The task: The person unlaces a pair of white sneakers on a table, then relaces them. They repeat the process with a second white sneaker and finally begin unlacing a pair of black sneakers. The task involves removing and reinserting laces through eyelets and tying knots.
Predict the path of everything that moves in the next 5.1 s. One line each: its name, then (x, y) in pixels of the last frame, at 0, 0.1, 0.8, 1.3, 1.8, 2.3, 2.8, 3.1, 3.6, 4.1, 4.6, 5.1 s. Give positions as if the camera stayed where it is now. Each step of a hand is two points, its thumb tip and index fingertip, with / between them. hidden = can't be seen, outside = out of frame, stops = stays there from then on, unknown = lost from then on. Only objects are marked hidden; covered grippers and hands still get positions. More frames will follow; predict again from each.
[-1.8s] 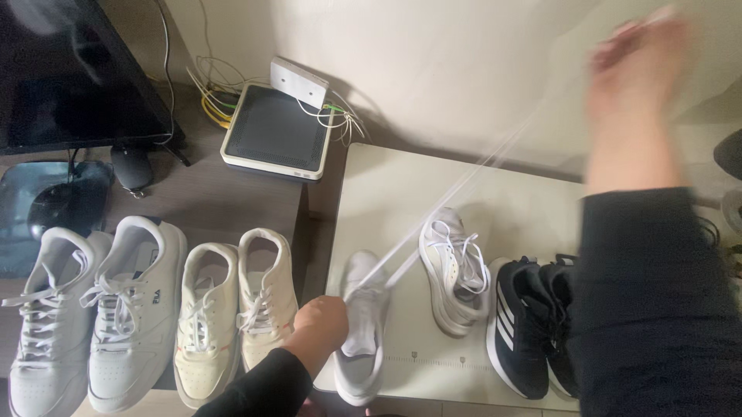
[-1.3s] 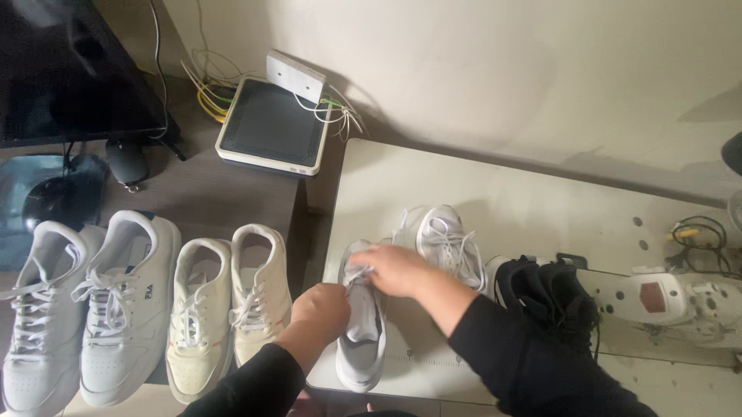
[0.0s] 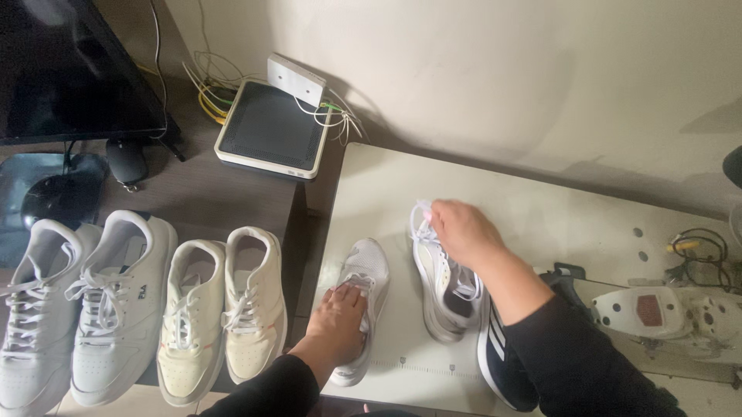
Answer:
white mesh sneaker: (358, 307) (361, 303) (365, 290) (362, 287) (364, 283) (372, 261) (368, 268) (369, 269) (394, 281) stops
white mesh sneaker with tied laces: (446, 281) (446, 281) (446, 281) (446, 281) (446, 281) (425, 287) stops
black sneaker with white stripes: (503, 353) (503, 353) (503, 353) (503, 353) (503, 353) (503, 353) (503, 353) (605, 410) outside outside outside outside
black sneaker with white stripes: (565, 293) (565, 293) (565, 293) (565, 293) (565, 293) (565, 293) (565, 293) (565, 293) (510, 330) (560, 334) stops
white shoelace: (427, 226) (427, 213) (371, 311) (353, 321) (366, 314) (391, 302) stops
black shoelace: (525, 339) (525, 339) (525, 339) (525, 339) (525, 339) (525, 339) (525, 339) (525, 339) (482, 335) (550, 334) (599, 338) (564, 332)
left hand: (362, 334)/(362, 292) (368, 326)/(368, 285) (363, 302)/(368, 275) (345, 338)/(358, 292) (355, 351)/(360, 306) (364, 312)/(375, 303) (367, 320)/(382, 306) (366, 342)/(390, 308) (469, 344)/(464, 318) (523, 336)/(520, 325) (542, 348)/(530, 331) (535, 332)/(531, 327)
right hand: (434, 214)/(439, 220) (438, 198)/(446, 205) (374, 294)/(370, 303) (366, 339)/(357, 321) (381, 316)/(389, 303) (407, 337)/(415, 328) (408, 345)/(415, 323) (462, 346)/(472, 330) (511, 349)/(515, 345) (544, 328)/(538, 314) (589, 316)/(595, 323) (569, 326)/(556, 318)

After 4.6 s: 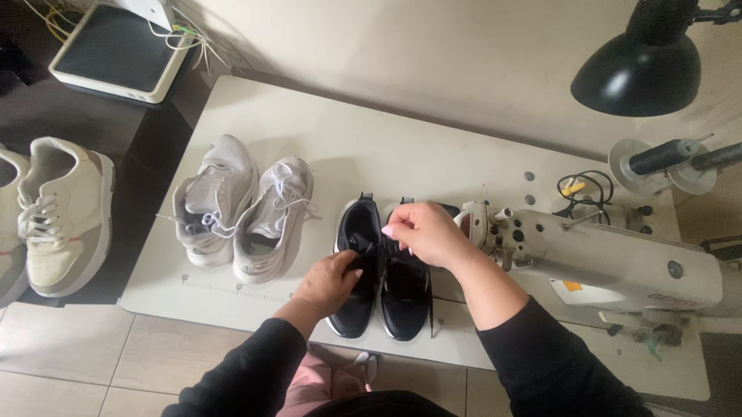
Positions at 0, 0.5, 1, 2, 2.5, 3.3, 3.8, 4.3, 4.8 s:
left hand: (360, 272)/(355, 258) (358, 258)/(362, 256) (371, 261)/(361, 255) (368, 259)/(370, 247) (368, 247)/(370, 243) (375, 247)/(373, 243) (361, 236)/(364, 244) (357, 239)/(365, 238) (360, 260)/(357, 241)
right hand: (385, 232)/(393, 239) (377, 247)/(368, 240) (379, 246)/(378, 247) (374, 260)/(376, 254) (373, 251)/(375, 246) (381, 247)/(382, 243) (377, 247)/(377, 243) (373, 253)/(378, 250) (409, 196)/(404, 196)

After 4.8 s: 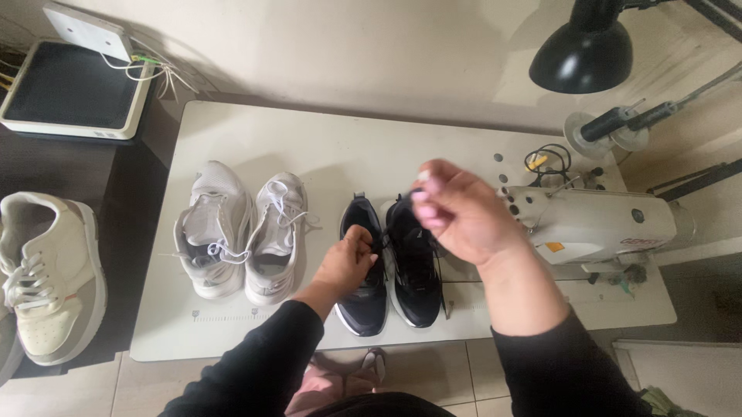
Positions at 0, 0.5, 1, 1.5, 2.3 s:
black shoelace: (384, 239) (347, 227) (361, 246) (367, 257) (334, 256)
left hand: (375, 259)/(369, 240) (312, 186)/(291, 162) (348, 260)/(360, 249) (351, 266)/(357, 254) (353, 278)/(341, 265)
right hand: (432, 191)/(425, 191) (399, 215)/(406, 228) (367, 266)/(371, 261) (376, 261)/(383, 263) (369, 269)/(370, 265)

